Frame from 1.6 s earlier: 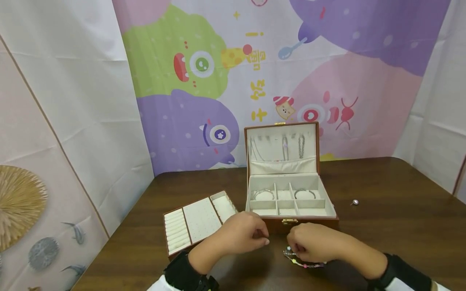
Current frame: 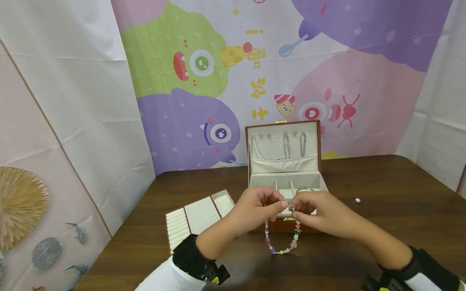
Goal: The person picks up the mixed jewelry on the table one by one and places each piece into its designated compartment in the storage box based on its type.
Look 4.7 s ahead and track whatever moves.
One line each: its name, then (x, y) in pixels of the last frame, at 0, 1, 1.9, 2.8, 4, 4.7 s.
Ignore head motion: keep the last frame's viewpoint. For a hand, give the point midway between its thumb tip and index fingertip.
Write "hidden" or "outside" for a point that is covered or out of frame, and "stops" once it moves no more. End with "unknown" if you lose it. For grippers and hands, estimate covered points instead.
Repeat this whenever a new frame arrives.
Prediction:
colorful beaded necklace: (282, 233) (275, 166) (269, 151) (270, 157) (267, 149) (272, 161)
left hand: (281, 203) (280, 141) (268, 125) (255, 134) (266, 171) (273, 162)
right hand: (287, 212) (321, 193) (321, 195) (323, 198) (323, 198) (309, 174)

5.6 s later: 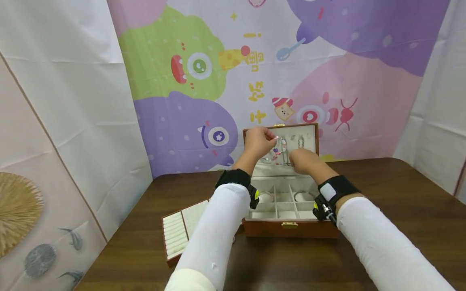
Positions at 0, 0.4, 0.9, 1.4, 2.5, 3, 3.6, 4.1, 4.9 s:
colorful beaded necklace: (272, 154) (277, 156) (262, 145) (261, 145) (265, 152) stops
left hand: (271, 140) (273, 151) (272, 159) (269, 163) (264, 186) (252, 204) (232, 206) (197, 204) (171, 213)
right hand: (291, 165) (291, 168) (290, 167) (289, 165) (292, 181) (293, 200) (282, 213) (244, 227) (231, 235)

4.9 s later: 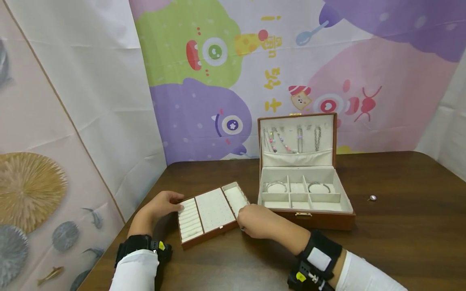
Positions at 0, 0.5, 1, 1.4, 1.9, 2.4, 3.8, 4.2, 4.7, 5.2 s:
silver ring: hidden hidden (199, 224) (187, 231) (190, 232) hidden (193, 233) stops
right hand: (244, 223) (240, 224) (197, 222) (189, 229) (192, 229) (195, 229) (199, 228) (228, 220) (265, 214) (317, 185)

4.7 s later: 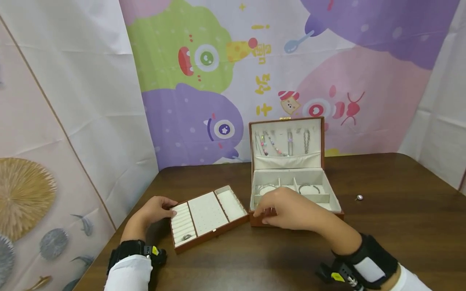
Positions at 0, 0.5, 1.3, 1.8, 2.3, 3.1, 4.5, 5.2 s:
pearl earring: (359, 197) (359, 197) (359, 197) (359, 196) (360, 184) (351, 174) (327, 173) (303, 177)
right hand: (257, 214) (306, 185) (351, 185) (349, 195) (349, 184) (339, 174) (318, 173) (294, 178)

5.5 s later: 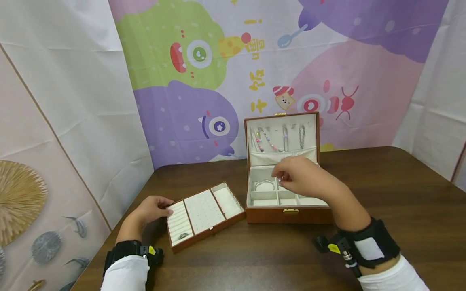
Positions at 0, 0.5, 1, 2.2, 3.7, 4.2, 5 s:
pearl earring: (279, 179) (243, 193) (219, 202) (210, 209) stops
right hand: (272, 180) (240, 192) (217, 199) (209, 204) (249, 193) (280, 174) (318, 161)

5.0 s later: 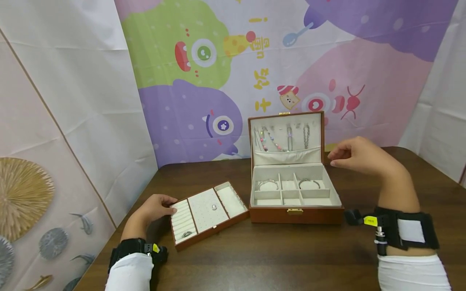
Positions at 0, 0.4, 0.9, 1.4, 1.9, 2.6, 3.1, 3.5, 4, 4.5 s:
pearl earring: hidden hidden hidden hidden (338, 189) (337, 173) (322, 167) (297, 170) (249, 186) (217, 198)
right hand: (323, 161) (330, 172) (329, 190) (330, 191) (333, 189) (327, 173) (313, 168) (290, 169) (246, 184) (213, 199)

